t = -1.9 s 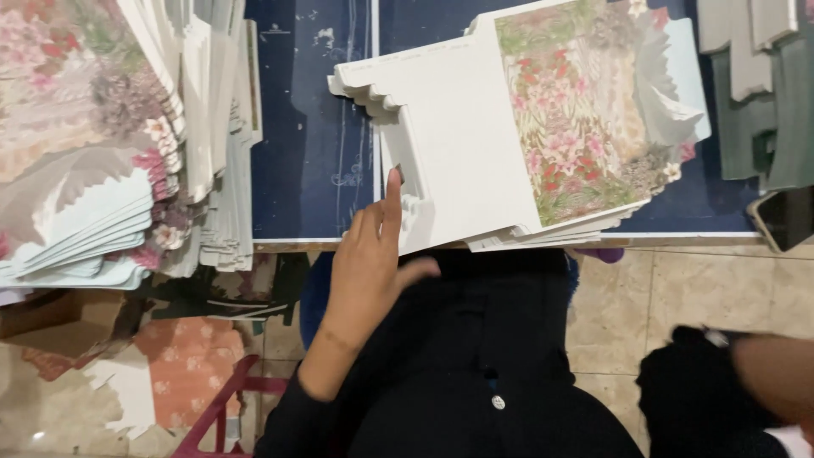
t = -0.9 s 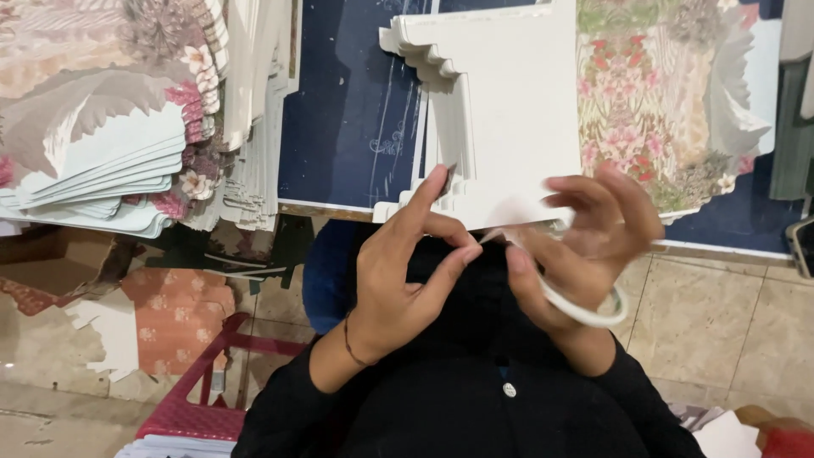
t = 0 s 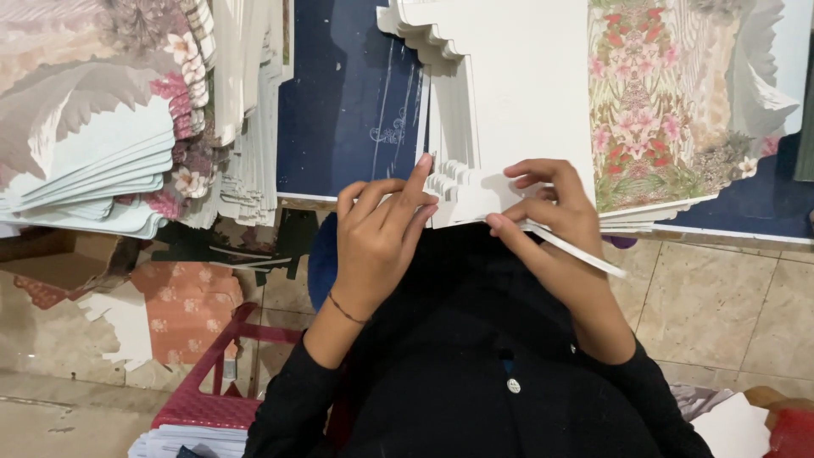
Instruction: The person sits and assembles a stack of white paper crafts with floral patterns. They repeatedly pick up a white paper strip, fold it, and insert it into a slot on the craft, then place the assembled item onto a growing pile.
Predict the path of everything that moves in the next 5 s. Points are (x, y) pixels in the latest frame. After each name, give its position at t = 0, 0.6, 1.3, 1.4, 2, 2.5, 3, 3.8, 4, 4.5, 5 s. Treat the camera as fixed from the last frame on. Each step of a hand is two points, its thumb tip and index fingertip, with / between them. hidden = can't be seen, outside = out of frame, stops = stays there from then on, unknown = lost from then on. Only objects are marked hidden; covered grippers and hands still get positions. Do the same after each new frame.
white tape roll: (572, 249) (545, 254) (576, 259) (621, 252) (652, 233) (657, 208) (619, 247) (585, 242) (646, 229) (665, 236) (637, 224)
floral die-cut card: (591, 102) (591, 103) (608, 105) (611, 95) (639, 80) (659, 59) (685, 46) stops
floral die-cut card: hidden hidden hidden hidden hidden hidden (570, 191) (534, 182) (585, 179) (627, 161) (625, 147)
left hand: (433, 201)/(425, 160) (431, 211)/(420, 155) (442, 222)/(408, 146) (445, 219)/(410, 148) (518, 203)/(545, 152) (521, 187)/(565, 162) (502, 180)/(539, 152) (432, 217)/(417, 152) (435, 215)/(432, 155) (548, 194)/(575, 164) (539, 181)/(575, 157)
right hand: (489, 215)/(497, 227) (467, 219)/(474, 238) (500, 212)/(513, 213) (540, 209)/(555, 208) (578, 195)/(600, 199) (591, 165)/(601, 166) (557, 197)/(561, 191) (513, 200)/(531, 195) (572, 193)/(592, 192) (587, 177)/(608, 178) (583, 170)/(589, 173)

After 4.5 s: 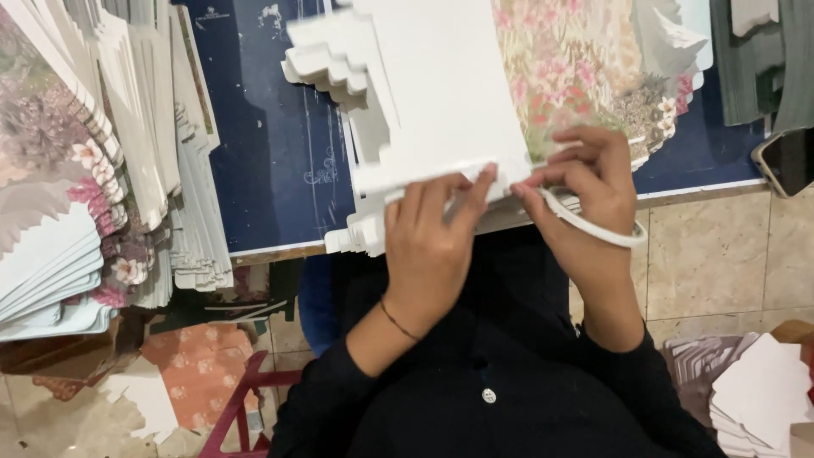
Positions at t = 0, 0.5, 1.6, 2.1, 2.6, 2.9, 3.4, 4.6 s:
white tape roll: (591, 219) (566, 212) (506, 251) (577, 214) (576, 195) (571, 211) (525, 243) (576, 218)
floral die-cut card: (509, 168) (511, 153) stops
floral die-cut card: hidden hidden (435, 209) (495, 194) (505, 163) (513, 158) (519, 147) (519, 147)
floral die-cut card: hidden hidden hidden hidden hidden hidden (444, 211) (498, 191)
left hand: (478, 201)/(490, 170) (470, 189)/(493, 161) (378, 242)/(335, 184) (448, 218)/(452, 158) (420, 210)/(443, 179) (471, 197)/(496, 169) (383, 205)/(395, 163) (469, 224)/(480, 169)
right hand: (508, 178)/(527, 175) (505, 171)/(511, 172) (439, 223)/(449, 216) (505, 191)/(527, 187) (522, 159)/(529, 161) (513, 167)/(518, 167) (458, 219)/(465, 212) (506, 187)/(531, 187)

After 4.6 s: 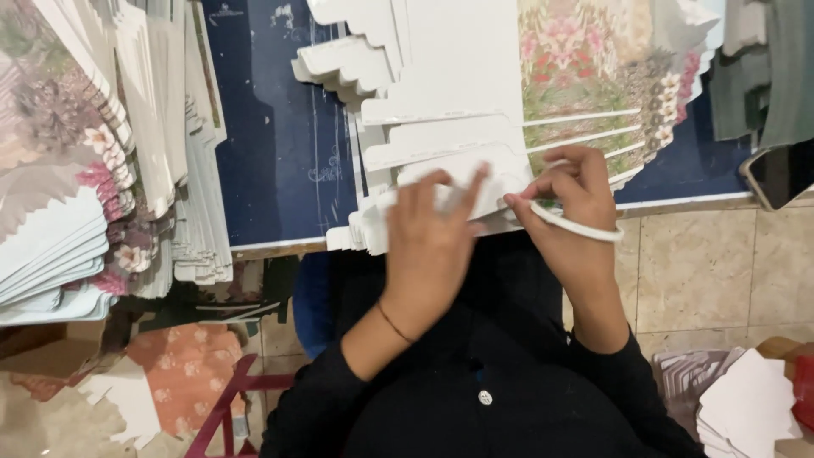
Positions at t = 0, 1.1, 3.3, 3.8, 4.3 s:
white tape roll: (574, 220) (787, 227) hidden hidden (811, 129)
black smartphone: (780, 174) (809, 154) hidden hidden hidden
floral die-cut card: (499, 193) (526, 171) (520, 152) stops
left hand: (469, 225)/(482, 170) (450, 196)/(505, 160) (480, 180)/(499, 150) (472, 174)/(498, 139) (493, 197)/(528, 178)
right hand: (507, 189)/(530, 190) (731, 173)/outside unknown

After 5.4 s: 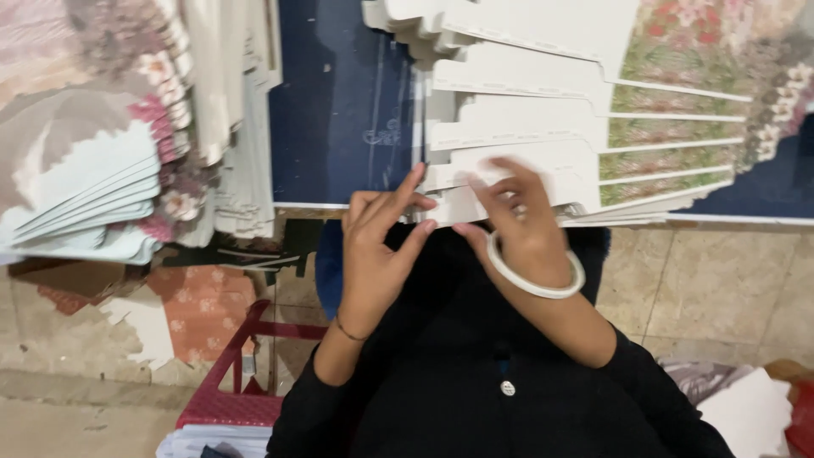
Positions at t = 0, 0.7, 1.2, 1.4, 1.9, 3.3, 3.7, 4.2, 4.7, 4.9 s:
white tape roll: (535, 265) (660, 229) (648, 216) (636, 249) (525, 258) (654, 212) (642, 267) (515, 252) (663, 226) (653, 223)
floral die-cut card: (579, 196) (610, 171) (606, 164) (612, 170) (643, 146) stops
floral die-cut card: hidden hidden hidden hidden (588, 202) (592, 176) (595, 184) (628, 168) stops
floral die-cut card: hidden hidden hidden hidden hidden hidden hidden (596, 216) (578, 208) (589, 206)
left hand: (437, 225)/(419, 166) (524, 196)/(568, 162) (533, 186)/(571, 157) (555, 174)/(578, 155) (423, 219)/(408, 157) (534, 192)/(561, 169) (540, 195)/(570, 169) (421, 222)/(423, 169) (432, 225)/(429, 165) (463, 219)/(482, 160)
right hand: (456, 214)/(472, 180) (584, 186)/(602, 192) (587, 159)/(593, 159) (578, 189)/(584, 188) (445, 229)/(452, 225) (594, 160)/(608, 154) (578, 207)/(588, 200) (445, 228)/(451, 226) (586, 188)/(609, 191) (580, 187)/(603, 189)

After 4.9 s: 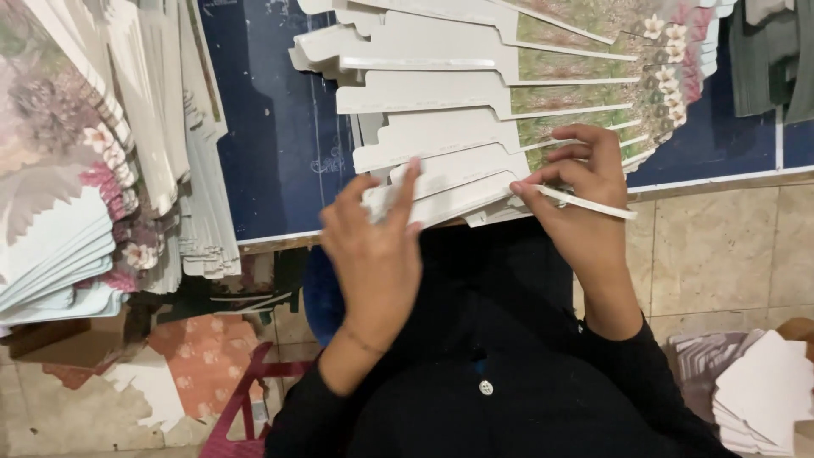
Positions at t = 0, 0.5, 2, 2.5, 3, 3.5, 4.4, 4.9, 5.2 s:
white tape roll: (582, 201) (583, 190) (554, 223) (610, 211) (584, 198) (533, 236) (587, 202) (592, 186) (592, 192)
floral die-cut card: (490, 193) (513, 163) (546, 125) (546, 125) (546, 125) (546, 125) hidden hidden hidden
floral die-cut card: hidden hidden (470, 200) (521, 167) (518, 161) (532, 136) stops
floral die-cut card: hidden hidden hidden hidden hidden (464, 208) (499, 196) (523, 154) (527, 153)
left hand: (415, 226)/(415, 170) (471, 176)/(481, 138) (391, 233)/(353, 175) (489, 207)/(507, 159) (482, 190)/(508, 164) (398, 207)/(427, 160) (411, 231)/(402, 164) (468, 171)/(485, 121) (483, 188)/(505, 160)
right hand: (513, 180)/(533, 178) (525, 155)/(531, 153) (484, 200)/(503, 202) (532, 170)/(550, 171) (529, 157)/(533, 158) (465, 215)/(470, 208) (517, 178)/(537, 175) (533, 150)/(540, 148) (534, 154)/(533, 151)

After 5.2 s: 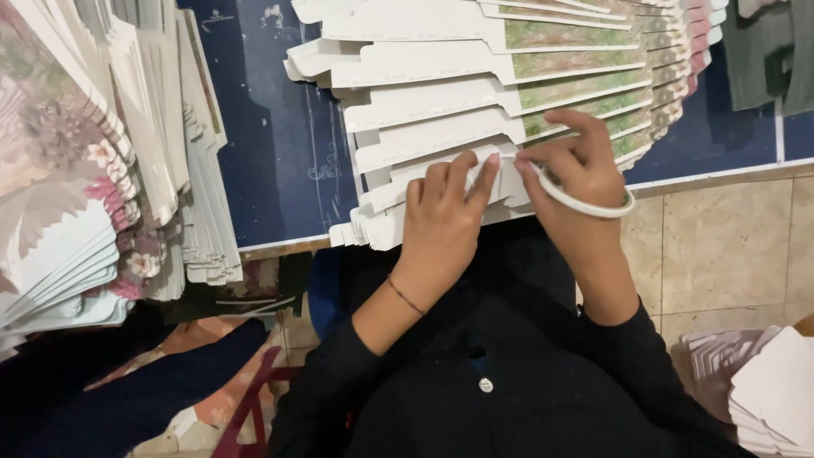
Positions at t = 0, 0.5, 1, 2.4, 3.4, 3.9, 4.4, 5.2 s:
white tape roll: (581, 191) (528, 238) (465, 254) (566, 205) (473, 255) (577, 202) (578, 184) (520, 250)
floral die-cut card: (506, 155) (485, 169) (485, 169) hidden hidden hidden hidden hidden
floral die-cut card: hidden (418, 225) (452, 212) (488, 162) (468, 161) stops
floral die-cut card: hidden hidden hidden hidden (503, 191) (484, 194) (494, 159) (510, 159)
left hand: (475, 189)/(494, 161) (387, 199)/(404, 154) (391, 238)/(349, 180) (481, 183)/(496, 161) (391, 245)/(353, 184) (430, 231)/(413, 160) (434, 169)/(463, 121) (386, 218)/(391, 161)
right hand: (523, 154)/(522, 152) (460, 213)/(463, 205) (399, 238)/(400, 233) (510, 164)/(513, 163) (406, 231)/(433, 238) (513, 185)/(531, 180) (516, 152)/(523, 154) (456, 228)/(455, 218)

